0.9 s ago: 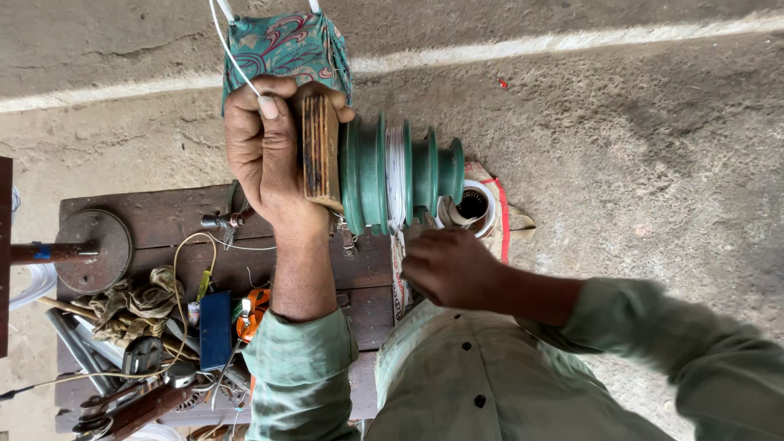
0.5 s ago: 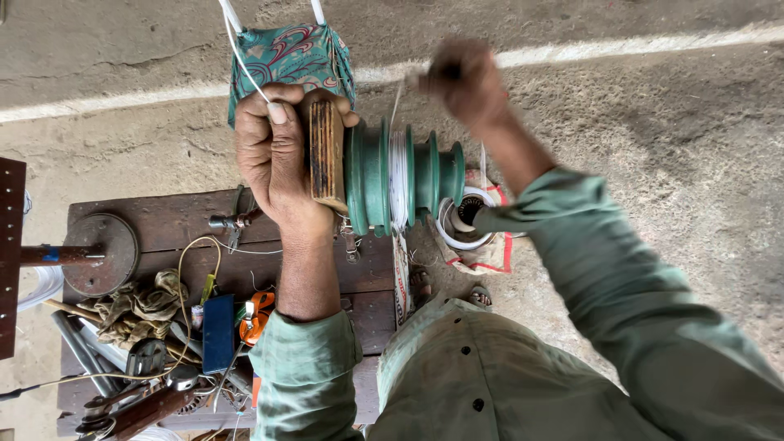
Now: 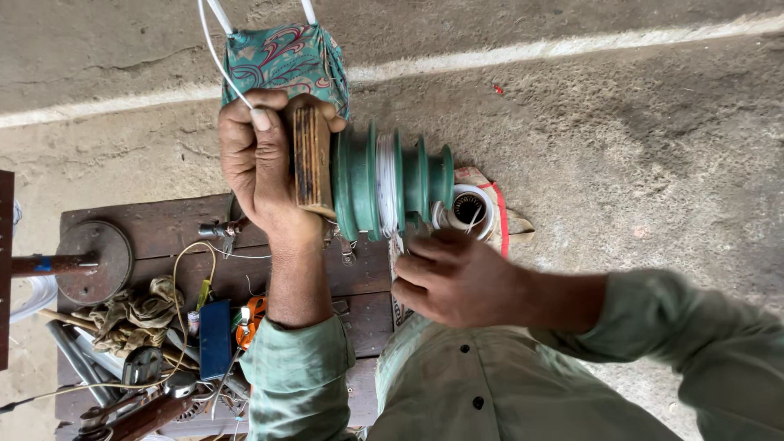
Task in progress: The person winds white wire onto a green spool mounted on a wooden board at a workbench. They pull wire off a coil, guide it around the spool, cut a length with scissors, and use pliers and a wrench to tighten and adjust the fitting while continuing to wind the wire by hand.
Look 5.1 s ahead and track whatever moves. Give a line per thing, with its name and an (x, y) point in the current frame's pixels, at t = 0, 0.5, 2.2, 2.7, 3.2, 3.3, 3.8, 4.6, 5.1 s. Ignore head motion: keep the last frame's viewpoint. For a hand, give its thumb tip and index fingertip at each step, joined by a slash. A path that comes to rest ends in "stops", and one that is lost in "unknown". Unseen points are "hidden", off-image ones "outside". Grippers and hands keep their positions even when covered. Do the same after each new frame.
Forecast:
right hand: (408, 288)/(422, 279) (414, 218)/(418, 206) (409, 176)/(411, 175) (402, 254)/(412, 231) (412, 226)/(434, 198) (403, 256)/(422, 241) (407, 104)/(427, 107) (402, 80)/(432, 78) (409, 304)/(418, 291)

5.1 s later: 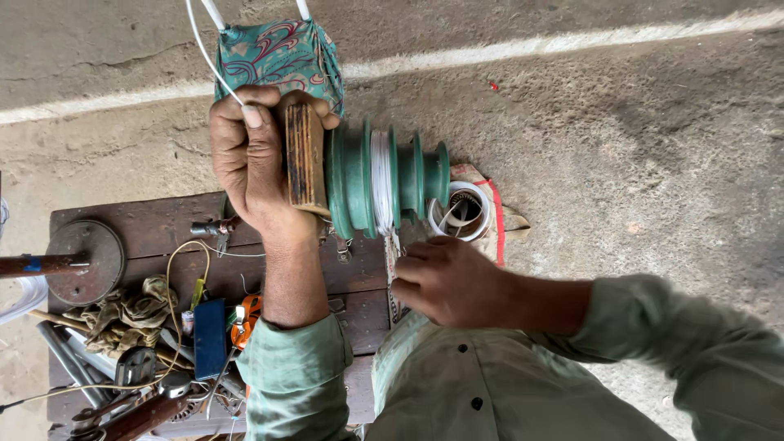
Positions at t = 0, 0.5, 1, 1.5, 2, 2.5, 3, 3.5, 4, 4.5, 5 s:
white wire: (381, 180) (385, 178) (384, 172) (404, 176) (430, 161) (455, 148) (444, 149) (417, 167) (411, 167) (376, 235) (404, 170)
left hand: (250, 114)/(272, 107) (254, 113)/(277, 104) (257, 111)/(281, 103) (298, 161)/(294, 101) (346, 196)/(336, 169) (377, 235)/(378, 234) (379, 225)/(381, 202) (408, 222)/(407, 192) (423, 188)/(408, 174) (444, 217)/(436, 209) (423, 198)/(428, 177)
right hand: (405, 301)/(415, 287) (410, 171)/(406, 171) (398, 229)/(421, 207) (412, 186)/(451, 149) (407, 65)/(438, 40) (424, 55)/(442, 60) unknown

